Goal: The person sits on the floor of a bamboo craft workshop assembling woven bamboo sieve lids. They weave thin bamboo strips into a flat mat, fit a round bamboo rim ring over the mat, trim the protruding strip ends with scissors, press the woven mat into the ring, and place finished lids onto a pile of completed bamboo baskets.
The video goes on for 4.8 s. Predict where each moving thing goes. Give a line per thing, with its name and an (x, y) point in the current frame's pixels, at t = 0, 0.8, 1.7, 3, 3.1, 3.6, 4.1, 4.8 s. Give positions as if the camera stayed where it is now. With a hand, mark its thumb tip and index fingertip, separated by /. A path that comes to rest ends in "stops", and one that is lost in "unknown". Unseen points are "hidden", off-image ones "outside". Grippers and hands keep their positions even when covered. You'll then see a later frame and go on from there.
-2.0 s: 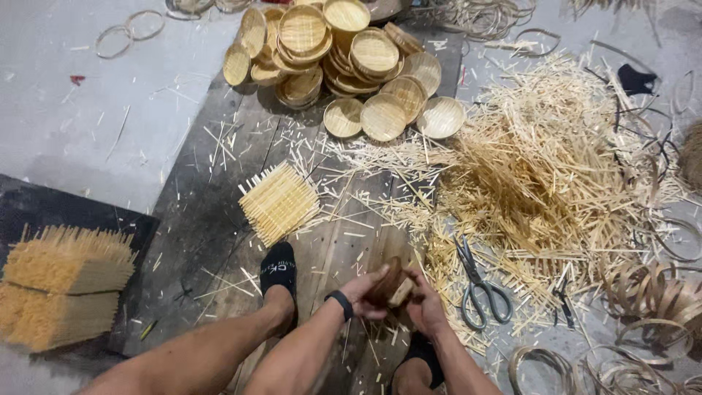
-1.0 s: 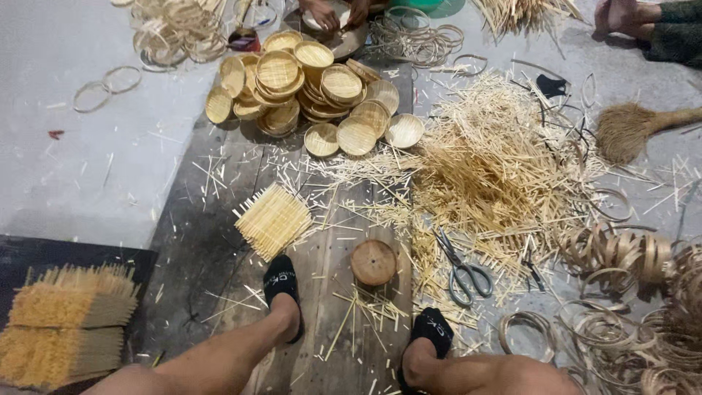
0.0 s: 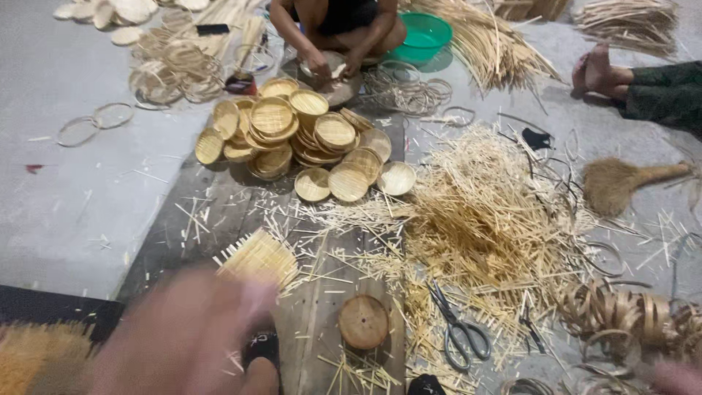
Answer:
round wooden mold with handle: (363, 321) (353, 333) hidden hidden hidden hidden hidden hidden
woven bamboo mat: (260, 261) (250, 273) (357, 332) (359, 329) (358, 328) (358, 327) (369, 334) (369, 334)
bamboo rim ring: hidden hidden hidden hidden hidden outside (474, 313) (417, 371)
left hand: (250, 319)/(252, 273) (260, 308)/(253, 291) (333, 332)/(322, 318) (352, 357)/(370, 331) (350, 364)/(367, 333) (351, 360)/(365, 325) (427, 296)/(442, 302) (389, 302)/(405, 306)

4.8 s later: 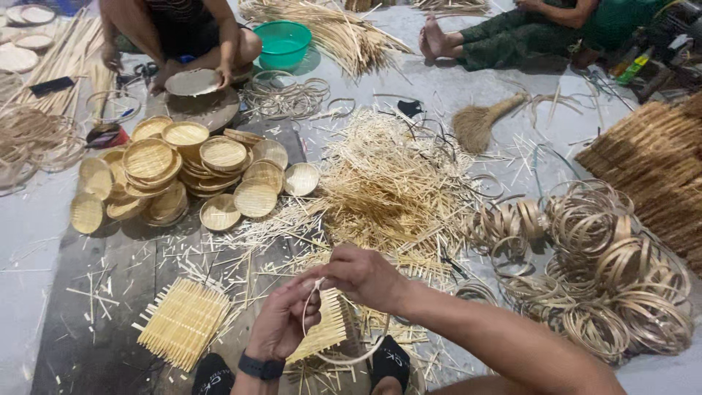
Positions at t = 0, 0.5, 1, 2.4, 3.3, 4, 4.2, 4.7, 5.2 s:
woven bamboo mat: (320, 327) (320, 327) (320, 327) (320, 327) (320, 327) (315, 309) (317, 310) (313, 307) (311, 309)
bamboo rim ring: (346, 323) (335, 320) (294, 265) (312, 320) (313, 324) (317, 324) stops
left hand: (306, 277)/(322, 276) (284, 258)/(293, 296) (251, 259)/(266, 257) (287, 324)/(284, 324) (288, 320)/(286, 320) (302, 302)/(301, 297) (305, 295)/(304, 295) (304, 296)/(304, 300) (304, 295)/(298, 297)
right hand: (324, 285)/(318, 276) (308, 285)/(308, 280) (332, 239)/(317, 255) (332, 305)/(337, 300) (332, 306)/(335, 304) (315, 346)/(321, 363) (318, 350)/(321, 363) (325, 298)/(333, 297) (316, 290)/(323, 293)

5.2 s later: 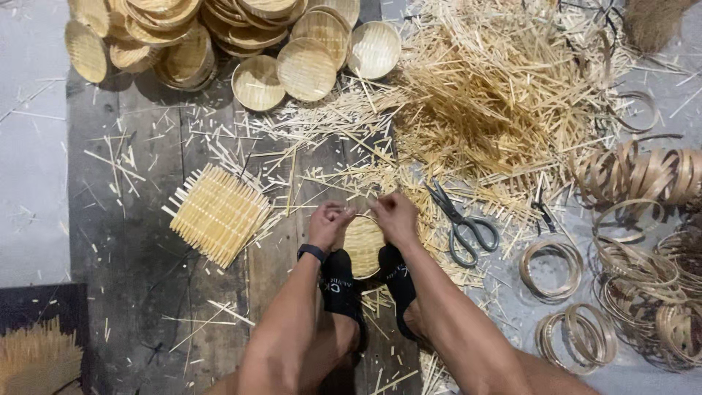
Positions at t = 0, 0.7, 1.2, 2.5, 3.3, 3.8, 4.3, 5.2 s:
round wooden mold with handle: hidden hidden (378, 222) (361, 240) (374, 243) stops
woven bamboo mat: (363, 244) (352, 244) (365, 217) (359, 224) (367, 228) (372, 240) stops
bamboo rim ring: (363, 246) (351, 244) (365, 217) (359, 236) (369, 240) stops
large dark scissors: (460, 223) (460, 223) (460, 223) (416, 269) (423, 242) (413, 240) (419, 241) (422, 240)
left hand: (352, 209)/(344, 208) (326, 223)/(323, 227) (363, 236)/(371, 225) (375, 253)/(353, 228) (376, 257)/(367, 227) (370, 268)/(379, 236) (377, 269)/(378, 237) (371, 262)/(364, 224)
right hand: (367, 207)/(373, 211) (339, 207)/(347, 202) (519, 223)/(524, 216) (402, 273)/(405, 280) (428, 252)/(446, 239) (426, 250)/(438, 239) (429, 250)/(439, 245) (433, 247)/(440, 237)

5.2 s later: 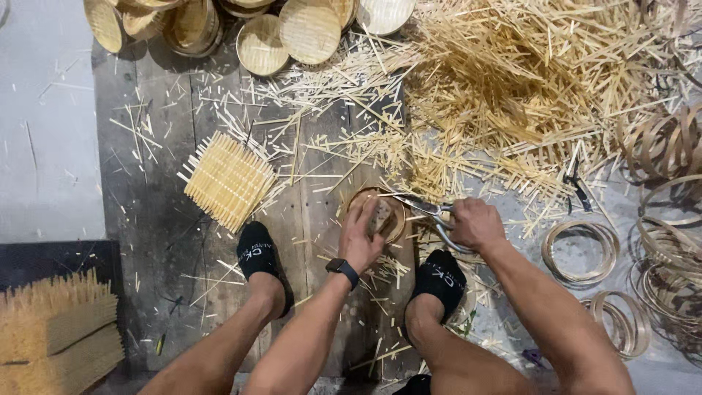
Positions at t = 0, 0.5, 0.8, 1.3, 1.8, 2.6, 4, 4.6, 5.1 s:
round wooden mold with handle: (382, 217) (380, 217) (380, 216) (381, 217) (381, 217) (391, 237) (403, 221) (418, 219) (404, 214)
woven bamboo mat: (376, 210) (377, 209) (378, 208) (380, 206) (381, 210) (393, 213) (389, 211) (356, 211) hidden
bamboo rim ring: (376, 216) (376, 216) (378, 214) (380, 213) (381, 214) (393, 215) (389, 211) (356, 211) hidden
large dark scissors: (437, 213) (440, 212) (436, 211) (441, 210) (436, 206) (475, 192) stops
left hand: (378, 233)/(372, 195) (374, 234)/(381, 201) (394, 240)/(383, 202) (385, 236)/(376, 199) (390, 241)/(390, 206) (377, 207)/(379, 200) (385, 211)/(380, 204) (345, 177)/(343, 191) (341, 160)/(339, 156)
right hand: (450, 221)/(459, 210) (448, 225)/(461, 214) (450, 223)/(460, 215) (451, 220)/(462, 207) (451, 222)/(466, 212) (413, 219)/(415, 215) (391, 232)/(410, 214) (434, 226)/(418, 204) (418, 223)/(410, 198)

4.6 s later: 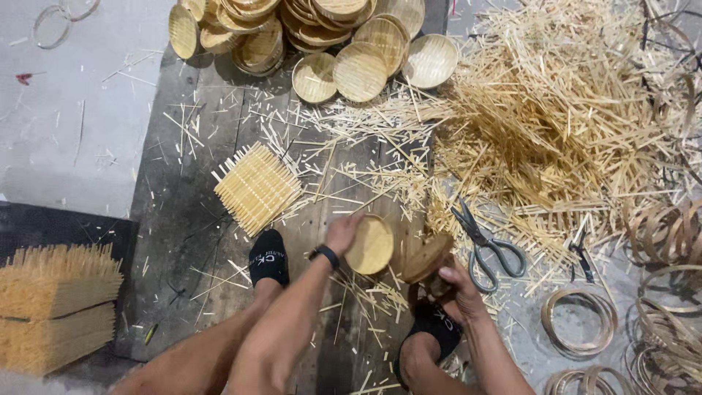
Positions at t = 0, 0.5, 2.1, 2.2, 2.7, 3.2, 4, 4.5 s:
round wooden mold with handle: (428, 263) (415, 256) hidden hidden hidden hidden hidden hidden
woven bamboo mat: (369, 245) hidden hidden hidden hidden hidden hidden outside
bamboo rim ring: (369, 245) hidden hidden hidden hidden hidden hidden outside
woven bamboo mat: (258, 188) (258, 188) (368, 238) (372, 243) (381, 253) (383, 260) stops
bamboo rim ring: hidden hidden hidden hidden hidden (574, 333) (596, 352) (425, 344)
left hand: (363, 211)/(358, 223) (362, 195)/(361, 190) (356, 263)/(366, 252) (371, 287)/(378, 271) (349, 253)/(342, 249) (310, 244)/(308, 235) (382, 244)/(379, 228) (403, 230)/(400, 277)
right hand: (443, 272)/(429, 249) (428, 267)/(422, 242) (416, 251)/(410, 248) (408, 254)/(412, 253) (407, 267)/(415, 266) (537, 340)/(555, 336) (594, 339)/(599, 326) (401, 305)/(417, 294)

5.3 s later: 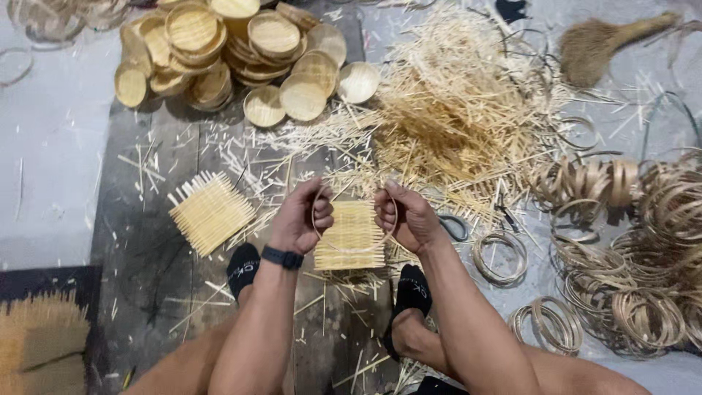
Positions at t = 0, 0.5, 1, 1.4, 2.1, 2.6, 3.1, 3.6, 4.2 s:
bamboo rim ring: (354, 215) (352, 223) (349, 242) (347, 245) (347, 247) (347, 249) (356, 247) stops
left hand: (316, 179)/(322, 194) (324, 187)/(320, 204) (323, 238)/(318, 232) (320, 242)/(316, 239) (321, 243)/(316, 239) (322, 237)/(317, 236) (354, 219)/(350, 214) (354, 213)/(351, 217) (355, 211)/(340, 209)
right hand: (392, 182)/(383, 200) (378, 197)/(379, 215) (373, 233)/(376, 229) (372, 238)/(375, 235) (370, 235)/(373, 233) (370, 237)/(372, 234) (350, 267)/(349, 280) (369, 235)/(375, 238) (359, 207)/(358, 213)

